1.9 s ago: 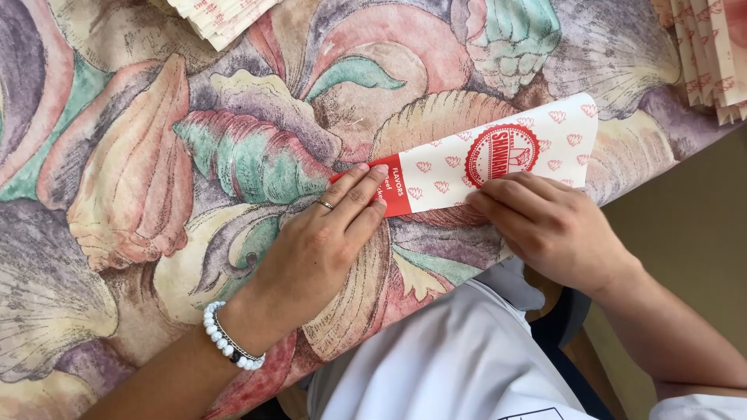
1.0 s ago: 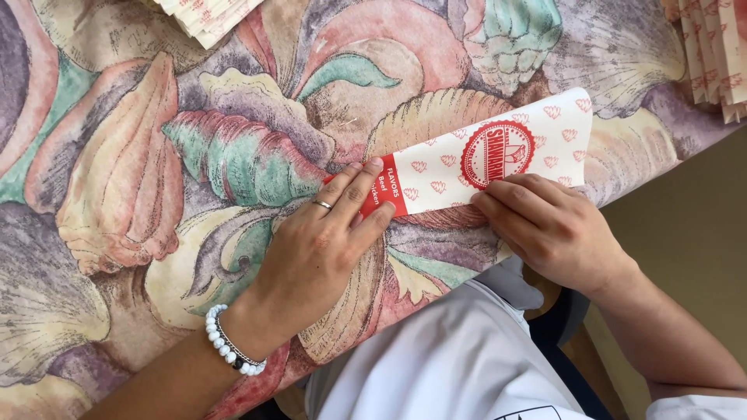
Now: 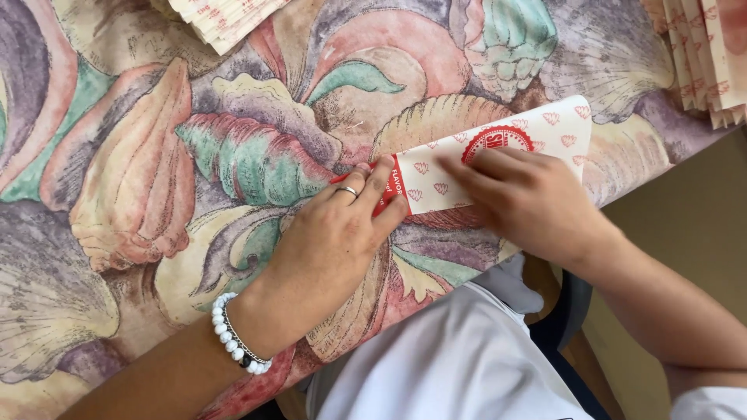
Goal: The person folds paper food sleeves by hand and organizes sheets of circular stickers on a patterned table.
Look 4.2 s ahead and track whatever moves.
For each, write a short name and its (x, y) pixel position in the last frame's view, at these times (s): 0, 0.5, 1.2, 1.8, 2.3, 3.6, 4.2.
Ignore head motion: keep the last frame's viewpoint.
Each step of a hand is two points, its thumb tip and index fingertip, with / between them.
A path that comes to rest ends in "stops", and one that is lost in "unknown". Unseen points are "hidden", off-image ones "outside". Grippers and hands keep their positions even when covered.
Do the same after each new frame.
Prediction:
folded red and white paper sleeve: (469, 163) (464, 165) (466, 167) (467, 158) (462, 165) (739, 1) hidden
stack of folded red and white sleeves: (712, 56) (712, 56) (712, 56) (712, 56) (712, 56) outside (684, 6)
left hand: (360, 219)/(397, 203) (361, 223)/(393, 207) (366, 228)/(419, 213) (375, 207)/(412, 218) (389, 212)/(434, 199) outside (725, 0)/outside
right hand: (464, 196)/(441, 159) (517, 127)/(498, 119) (538, 202)/(521, 191) (527, 209)/(522, 192) (551, 119)/(525, 114) outside (698, 19)/outside

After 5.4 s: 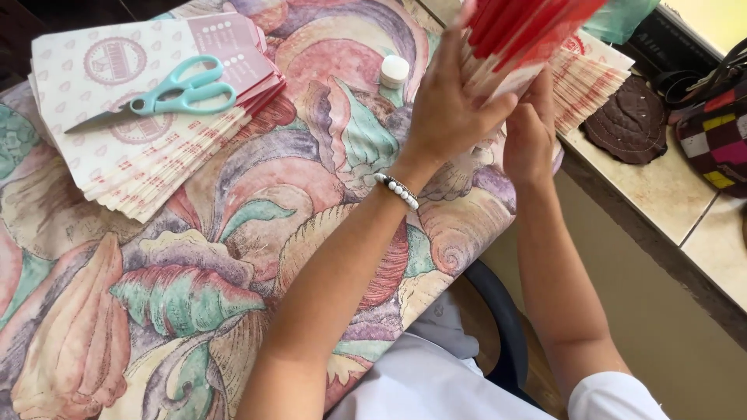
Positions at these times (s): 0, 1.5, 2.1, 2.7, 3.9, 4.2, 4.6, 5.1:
stack of folded red and white sleeves: (511, 61) (524, 96) (396, 213) (381, 214) (375, 209) (372, 206) (372, 206) (377, 203)
left hand: (513, 89)/(474, 3) (513, 127)/(471, 114) (379, 345)/(370, 334) (342, 241)/(340, 223) (336, 236)/(335, 231) (334, 233)/(331, 229) (333, 237)/(333, 229) (323, 244)/(321, 214)
right hand: (504, 106)/(507, 55) (501, 132)/(514, 100) (399, 180)/(381, 174) (375, 196)/(370, 174) (366, 237)/(364, 233) (357, 237)/(358, 234) (362, 240)/(361, 234) (368, 237)/(368, 220)

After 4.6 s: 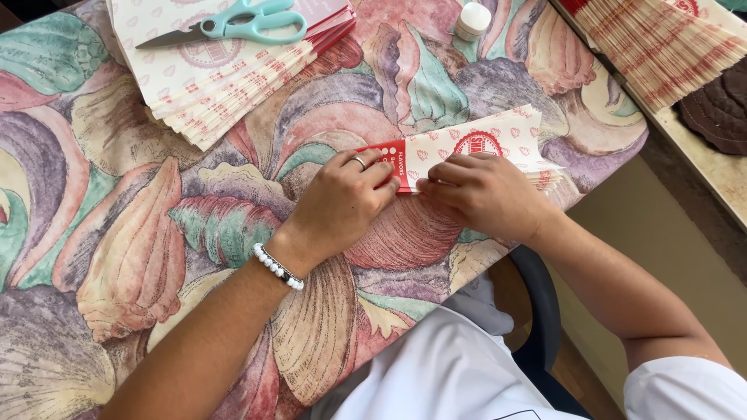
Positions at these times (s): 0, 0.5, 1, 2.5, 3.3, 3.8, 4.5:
left hand: (396, 191)/(396, 183) (379, 200)/(382, 168) (378, 197)/(379, 182) (376, 195)/(387, 158) (388, 206)/(410, 191) (386, 214)/(412, 194) (383, 199)/(385, 150)
right hand: (427, 197)/(426, 191) (433, 196)/(435, 178) (436, 193)/(429, 178) (515, 209)/(485, 107) (487, 195)/(485, 189) (502, 203)/(494, 205) (462, 198)/(433, 130)

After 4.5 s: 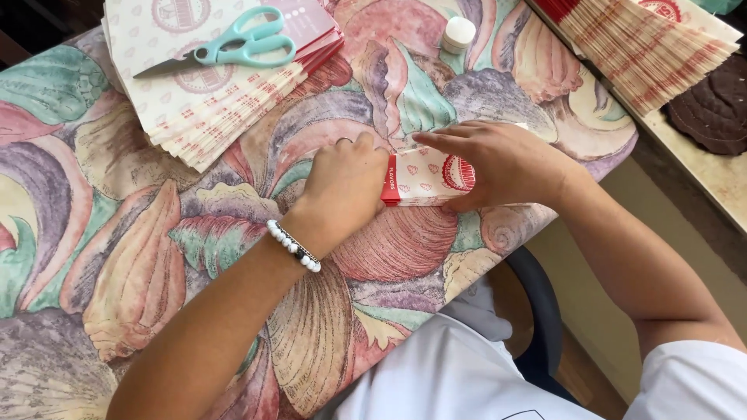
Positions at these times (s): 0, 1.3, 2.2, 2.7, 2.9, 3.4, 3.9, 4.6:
stack of folded red and white sleeves: (432, 173) (434, 151) (430, 69) (430, 80) (439, 84) (443, 86) (439, 87) (433, 77)
left hand: (376, 211)/(376, 163) (401, 148)/(296, 27) (452, 82)/(410, 92) (409, 81)/(406, 85) (414, 84)/(414, 78) (408, 89)/(414, 84) (407, 87)/(415, 92) (409, 143)/(393, 136)
right hand: (451, 208)/(420, 144) (456, 123)/(431, 123) (437, 104)/(428, 72) (438, 101)/(431, 80) (452, 78)/(463, 8) (412, 44)/outside (449, 86)/(429, 50) (451, 83)/(442, 64)

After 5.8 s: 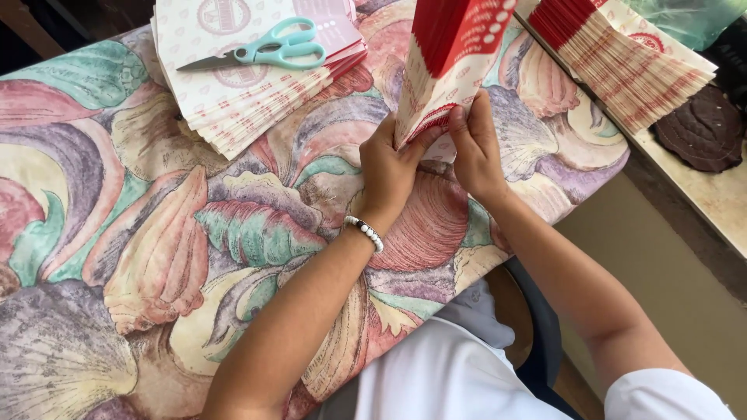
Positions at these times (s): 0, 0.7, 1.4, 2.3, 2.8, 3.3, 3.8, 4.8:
stack of folded red and white sleeves: (445, 72) (457, 128) (455, 162) (436, 129) (561, 107) (570, 97) (567, 92) (554, 88)
left hand: (443, 125)/(416, 128) (444, 134)/(442, 131) (461, 114)/(462, 73) (397, 73)/(396, 40) (371, 124)/(354, 92) (234, 154)/(226, 120) (232, 161)/(229, 132) (232, 163)/(228, 132)
right hand: (459, 105)/(448, 89) (472, 140)/(470, 146) (475, 163)/(462, 167) (509, 174)/(498, 170) (618, 153)/(616, 150) (618, 142)/(623, 146) (580, 79)/(619, 54) (512, 74)/(542, 23)

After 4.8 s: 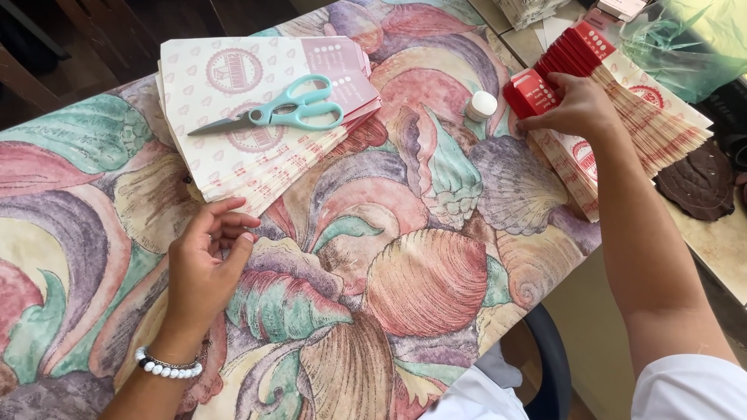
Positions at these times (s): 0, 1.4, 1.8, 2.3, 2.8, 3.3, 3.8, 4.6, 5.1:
stack of folded red and white sleeves: (563, 142) (561, 163) stops
light blue scissors: (274, 112) (274, 112) (274, 112) (274, 112) (274, 112) (274, 112) (274, 112) (371, 45) (241, 141)
flat printed paper sheet: (261, 96) (261, 96) (259, 93) (259, 96) (261, 97) (262, 97) (261, 90) (244, 84) (262, 93)
left hand: (249, 236)/(245, 204) (190, 180)/(171, 163) (198, 180)/(193, 176) (194, 177)/(187, 173) (216, 181)/(206, 163) (217, 177)/(211, 170) (208, 161)/(200, 137) (137, 117)/(138, 124) (174, 142)/(163, 148)
right hand: (521, 127)/(548, 77) (231, 160)/(235, 159) (240, 136)/(225, 138) (226, 160)/(223, 156) (235, 144)/(227, 135) (247, 167)/(231, 152) (241, 146)/(213, 93) (418, 106)/(390, 45) (260, 162)/(263, 54)

